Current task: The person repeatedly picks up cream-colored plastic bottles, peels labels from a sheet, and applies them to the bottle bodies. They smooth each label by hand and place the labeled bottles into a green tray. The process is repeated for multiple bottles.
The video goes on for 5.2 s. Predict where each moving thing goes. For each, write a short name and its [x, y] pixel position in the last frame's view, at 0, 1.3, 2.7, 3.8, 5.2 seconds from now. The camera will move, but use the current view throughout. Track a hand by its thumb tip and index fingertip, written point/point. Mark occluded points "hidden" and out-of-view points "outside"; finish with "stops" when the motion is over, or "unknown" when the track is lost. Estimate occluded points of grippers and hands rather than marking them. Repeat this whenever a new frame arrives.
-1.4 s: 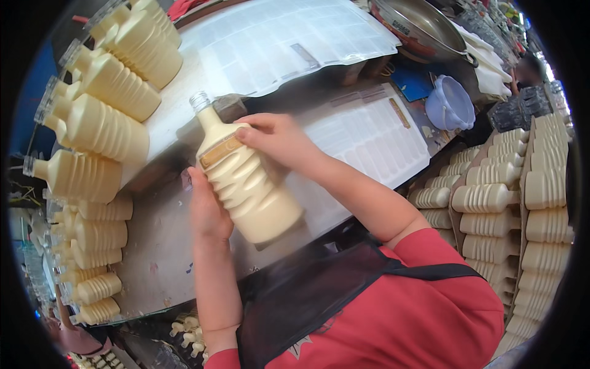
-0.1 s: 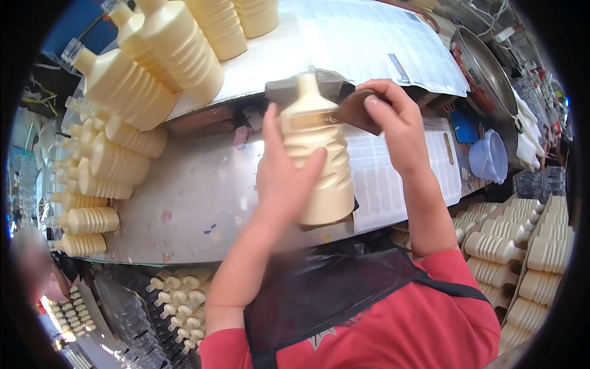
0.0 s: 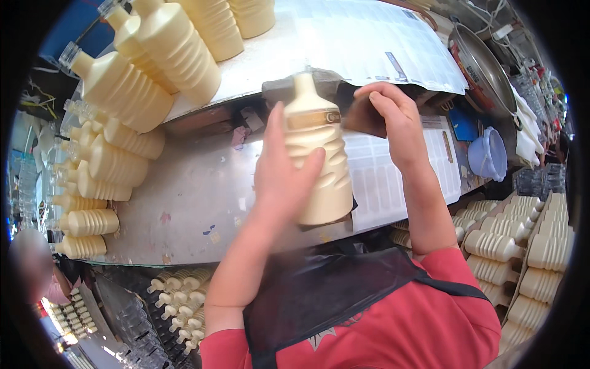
cream ribbed bottle: [315, 155] [319, 157] [309, 134] [304, 158] [307, 155]
brown scraper card: [364, 116] [351, 161] hidden [334, 114] hidden
left hand: [317, 146]/[273, 106] [304, 111]/[291, 105] [276, 134]/[280, 124] [300, 170]/[264, 130] [301, 173]/[271, 134]
right hand: [365, 97]/[352, 94] [326, 106]/[317, 105] [282, 165]/[278, 160] [351, 114]/[351, 95] [344, 89]/[346, 87]

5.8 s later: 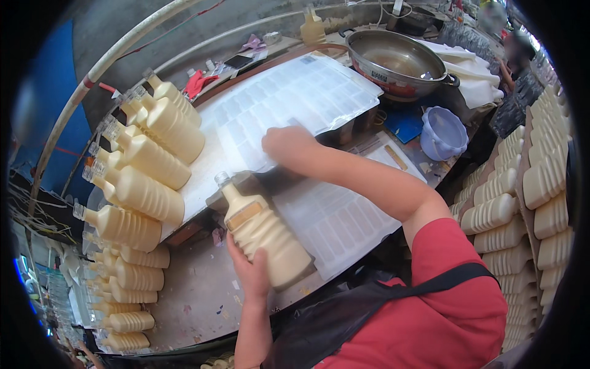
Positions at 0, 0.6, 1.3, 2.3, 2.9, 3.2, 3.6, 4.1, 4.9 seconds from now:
brown scraper card: hidden hidden [282, 179] [313, 183] hidden hidden hidden [340, 270] [336, 264]
white translucent cover sheet: [293, 103] [306, 100] [309, 115] stops
clear label with gold emblem: hidden hidden [261, 154] [280, 153] [276, 265] [280, 260] stops
left hand: [259, 250]/[231, 230] [254, 249]/[226, 232] [263, 251]/[234, 230] [283, 265]/[239, 242] [295, 276]/[244, 250] [266, 262]/[247, 248] [273, 268]/[247, 249] [252, 268]/[246, 247] [266, 266]/[248, 244]
right hand: [278, 154]/[278, 154] [271, 151]/[270, 144] [288, 163]/[282, 156] [292, 158]/[295, 158] [312, 266]/[298, 266] [312, 262]/[299, 264] [311, 266]/[298, 267] [314, 249]/[307, 236] [299, 250]/[293, 238]

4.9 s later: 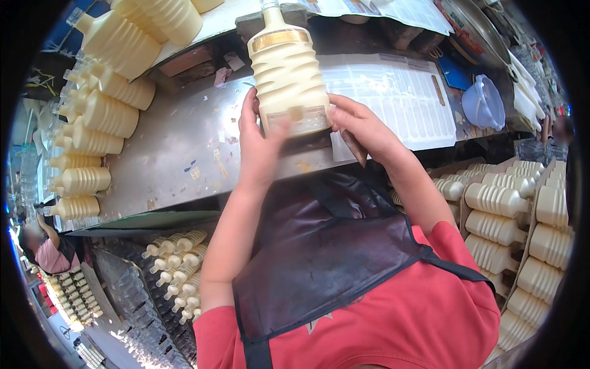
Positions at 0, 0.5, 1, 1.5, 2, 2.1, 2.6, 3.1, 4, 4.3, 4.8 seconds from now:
brown scraper card: [355, 148] [341, 153] [338, 156] [343, 158] [341, 159] [342, 158] [357, 143] [359, 159] [341, 161] stops
clear label with gold emblem: [296, 115] [298, 117] [296, 118] [298, 117] [298, 119] [300, 118] [313, 113] [287, 114] [298, 117] stops
left hand: [279, 112]/[259, 90] [288, 110]/[258, 93] [269, 115]/[260, 96] [258, 118]/[256, 97] [268, 119]/[261, 99] [273, 123]/[261, 101] [301, 133]/[268, 99] [285, 132]/[255, 102] [280, 114]/[258, 101] [278, 115]/[257, 101] [284, 115]/[256, 98]
right hand: [325, 110]/[316, 101] [318, 103]/[313, 99] [311, 111]/[314, 101] [324, 109]/[314, 97] [314, 113]/[316, 100] [319, 110]/[318, 99] [338, 99]/[325, 101] [343, 118]/[321, 94] [312, 117]/[319, 95] [313, 116]/[320, 95] [309, 122]/[322, 97]

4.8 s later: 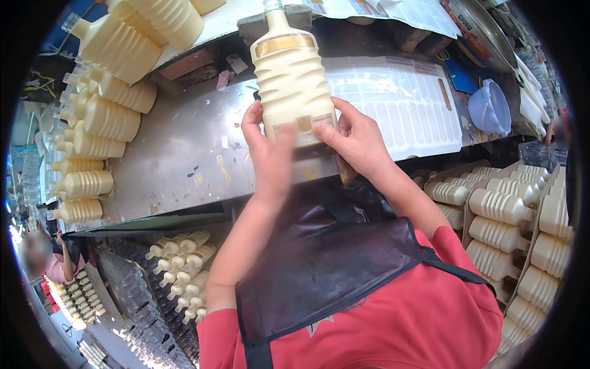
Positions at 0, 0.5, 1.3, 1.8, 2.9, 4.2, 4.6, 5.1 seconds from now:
brown scraper card: [346, 170] [345, 170] [354, 158] [353, 169] [348, 163] [328, 118] [347, 121] [340, 115]
clear label with gold emblem: [304, 125] [304, 125] [301, 126] [290, 128] [306, 122] [301, 125] stops
left hand: [289, 122]/[260, 103] [287, 120]/[258, 101] [282, 122]/[259, 99] [301, 141]/[256, 106] [278, 122]/[260, 106] [280, 122]/[253, 104] [268, 121]/[257, 101] [252, 117]/[252, 103]
right hand: [314, 129]/[327, 101] [315, 128]/[326, 103] [328, 113]/[320, 102] [336, 120]/[323, 100] [319, 120]/[321, 102] [329, 125]/[334, 99] [349, 119]/[357, 98] [339, 125]/[344, 114]

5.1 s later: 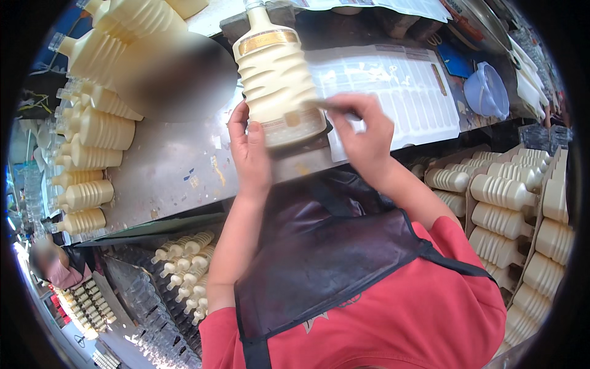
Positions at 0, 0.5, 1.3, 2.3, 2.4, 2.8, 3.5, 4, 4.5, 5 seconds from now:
brown scraper card: [330, 107] [274, 150] [306, 111] [326, 119] [337, 114] [337, 156] [341, 161] [343, 154] [338, 104] [345, 125]
left hand: [242, 115]/[243, 102] [251, 123]/[252, 109] [265, 132]/[255, 112] [301, 135]/[250, 97] [301, 136]/[250, 96] [305, 124]/[247, 96] [300, 116]/[250, 96] [308, 124]/[251, 95] [284, 119]/[251, 96] [274, 123]/[252, 101]
right hand: [330, 118]/[334, 106] [286, 171]/[274, 159] [310, 116]/[310, 104] [331, 113]/[326, 103] [340, 106]/[332, 99] [313, 106]/[307, 98] [309, 118]/[310, 99] [310, 105]/[309, 100] [341, 92]/[333, 88] [349, 116]/[353, 105]

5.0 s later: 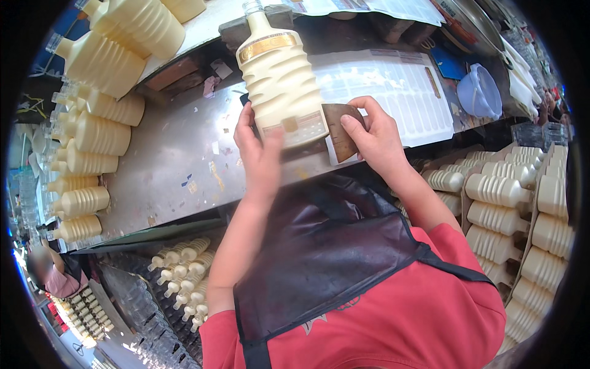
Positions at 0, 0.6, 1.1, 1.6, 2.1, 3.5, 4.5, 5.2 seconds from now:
brown scraper card: [342, 129] [330, 132] [313, 138] [338, 129] [334, 133] [371, 131] [399, 78] [393, 102]
left hand: [272, 128]/[249, 106] [295, 141]/[262, 108] [301, 140]/[270, 106] [286, 146]/[249, 115] [286, 139]/[252, 114] [288, 142]/[246, 100] [286, 121]/[244, 94] [285, 121]/[240, 95]
right hand: [346, 120]/[349, 110] [333, 125]/[333, 105] [320, 132]/[318, 113] [340, 120]/[340, 105] [338, 123]/[336, 112] [368, 94]/[366, 87] [393, 43]/[394, 35] [392, 74]/[390, 63]

